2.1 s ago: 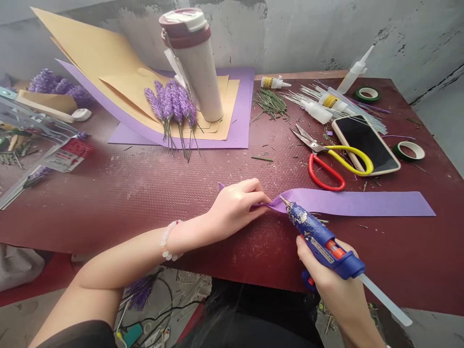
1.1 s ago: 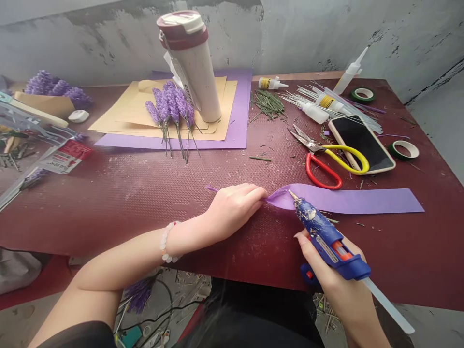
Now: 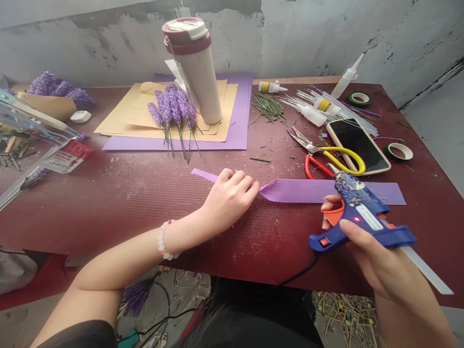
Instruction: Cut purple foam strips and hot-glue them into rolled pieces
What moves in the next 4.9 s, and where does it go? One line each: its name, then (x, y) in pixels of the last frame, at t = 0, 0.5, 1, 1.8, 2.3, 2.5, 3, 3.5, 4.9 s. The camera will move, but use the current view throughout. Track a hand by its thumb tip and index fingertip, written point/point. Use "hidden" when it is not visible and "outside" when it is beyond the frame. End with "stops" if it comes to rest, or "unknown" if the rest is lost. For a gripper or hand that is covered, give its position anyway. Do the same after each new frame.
purple foam strip: (294, 191) (290, 191) (288, 193) (282, 183) (279, 185) (277, 185) (278, 186) (276, 187) (280, 184)
blue hot glue gun: (360, 215) (331, 198) (309, 219) stops
left hand: (251, 185)/(252, 190) (248, 185)/(252, 187) (257, 191)/(246, 194) (259, 186)/(246, 192) (256, 188)/(245, 193) (258, 187)/(252, 190) (267, 186)/(265, 188) (268, 185)/(266, 190) (263, 181)/(262, 182)
right hand: (329, 213)/(326, 203) (315, 200)/(328, 172) unknown

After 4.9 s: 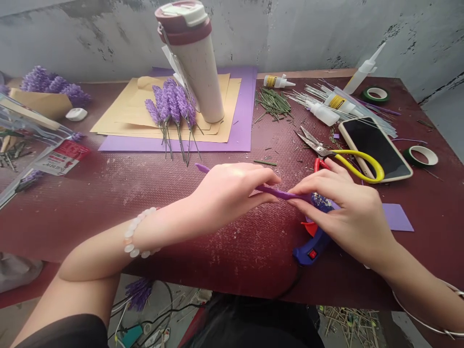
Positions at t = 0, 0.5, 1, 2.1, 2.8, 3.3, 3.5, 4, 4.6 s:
purple foam strip: (290, 196) (287, 198) (284, 200) (297, 226) stops
left hand: (270, 190)/(268, 191) (264, 196)/(259, 195) (272, 198)/(263, 200) (254, 182)/(252, 184) (334, 266)/(365, 252) (309, 293)/(301, 187) (315, 320)/(310, 193) (231, 197)/(286, 166) (280, 247)/(313, 188)
right hand: (292, 195)/(290, 201) (289, 195)/(285, 195) (288, 195)/(282, 193) (359, 229)/(344, 226) (307, 272)/(301, 285) (308, 275)/(290, 288) (336, 256)/(342, 265) (392, 256)/(395, 277) (306, 253)/(306, 268)

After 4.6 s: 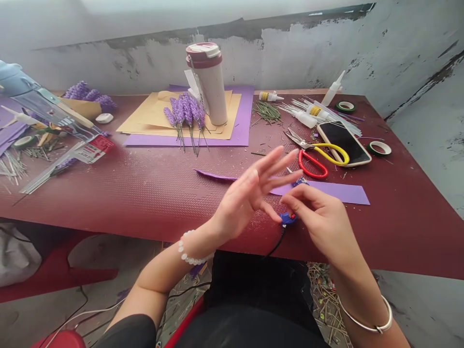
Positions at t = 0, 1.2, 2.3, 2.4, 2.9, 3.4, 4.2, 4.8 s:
purple foam strip: (281, 189) (281, 189) (278, 186) (278, 185) (279, 181) (235, 148) (305, 108) (288, 157)
blue hot glue gun: (297, 203) (297, 203) (297, 203) (297, 203) (302, 197) (303, 194) (294, 204) (294, 204)
left hand: (261, 165)/(284, 146) (293, 198)/(292, 208) (247, 186)/(245, 181) (246, 178)/(245, 181) (246, 167)/(240, 172) (217, 101)/(207, 126) (270, 109)/(257, 122) (272, 151)/(266, 157)
right hand: (284, 194)/(284, 207) (288, 199)/(293, 198) (358, 168)/(334, 182) (313, 177)/(314, 175) (279, 206)/(280, 201) (296, 197)/(295, 190) (344, 101)/(358, 112) (287, 153)/(291, 153)

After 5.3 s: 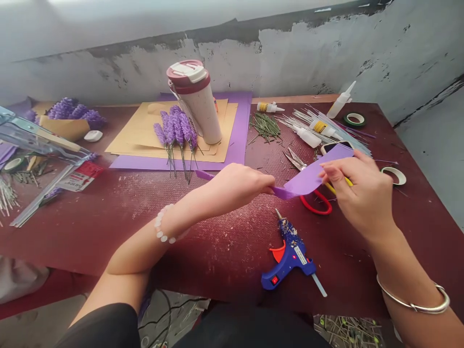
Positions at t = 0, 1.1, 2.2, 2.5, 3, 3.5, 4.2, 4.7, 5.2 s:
purple foam strip: (284, 192) (289, 183) (295, 202) (295, 201) (299, 216) (305, 227) (332, 239) (285, 201) (284, 198)
left hand: (258, 184)/(259, 192) (256, 185)/(252, 192) (275, 175)/(272, 173) (279, 173)/(284, 177) (282, 186)/(273, 195) (304, 189)/(276, 208) (286, 190)/(278, 194) (270, 167)/(266, 178) (277, 192)/(267, 197)
right hand: (318, 170)/(312, 179) (303, 185)/(302, 192) (297, 196)/(296, 207) (294, 201)/(294, 209) (284, 203)/(282, 204) (282, 202)/(284, 206) (291, 196)/(288, 200) (291, 198)/(286, 205) (290, 196)/(285, 202)

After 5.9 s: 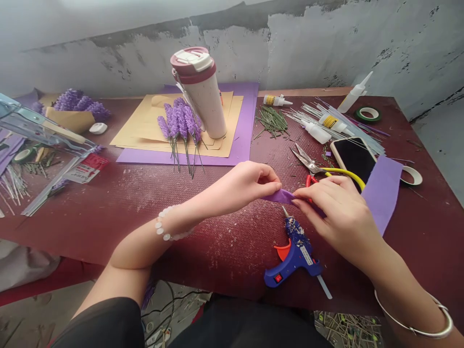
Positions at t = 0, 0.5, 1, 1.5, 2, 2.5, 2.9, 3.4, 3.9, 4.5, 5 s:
purple foam strip: (290, 197) (291, 199) (301, 193) (305, 189) (307, 196) (309, 240) (326, 275) (299, 218) (299, 210) (303, 223) (302, 200)
blue hot glue gun: (299, 250) (299, 250) (299, 250) (299, 250) (298, 258) (305, 263) (349, 313) (379, 269) (340, 249) (358, 262) (338, 260)
left hand: (280, 188)/(275, 197) (282, 170)/(278, 180) (259, 173)/(258, 181) (269, 194)/(269, 199) (287, 220)/(274, 219) (286, 282)/(282, 267) (324, 341)/(313, 300) (252, 207)/(270, 205) (282, 226)/(278, 214) (284, 217)/(276, 223) (281, 206)/(282, 207)
right hand: (296, 197)/(291, 202) (300, 197)/(295, 205) (305, 190)/(303, 195) (311, 193)/(302, 192) (316, 298)/(322, 317) (303, 316)/(300, 279) (315, 309)/(309, 277) (329, 252)/(320, 253) (303, 236)/(303, 228) (317, 248)/(309, 240) (307, 253)/(302, 265)

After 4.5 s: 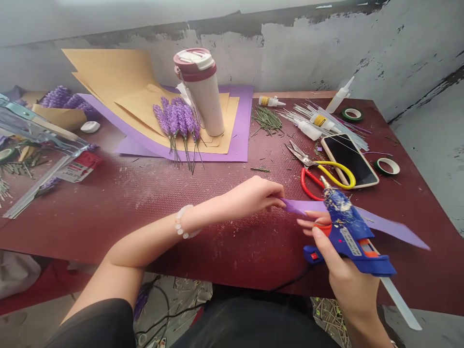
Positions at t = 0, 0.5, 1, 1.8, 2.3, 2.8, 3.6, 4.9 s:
purple foam strip: (300, 208) (298, 188) (299, 190) (299, 192) (299, 193) (299, 192) (298, 192) (296, 199)
blue hot glue gun: (350, 236) (333, 236) (328, 230) (329, 237) (326, 238) (326, 238) (324, 240) (335, 234)
left hand: (283, 204)/(276, 210) (279, 195)/(280, 196) (278, 198)/(284, 199) (281, 202)/(287, 197) (282, 201)/(287, 198) (281, 202)/(289, 198) (280, 203)/(288, 196) (276, 206)/(291, 196)
right hand: (314, 227)/(307, 222) (305, 231)/(302, 244) (301, 228)/(297, 244) (302, 232)/(298, 249) (299, 228)/(298, 247) (297, 231)/(295, 246) (298, 232)/(303, 254) (308, 227)/(311, 250)

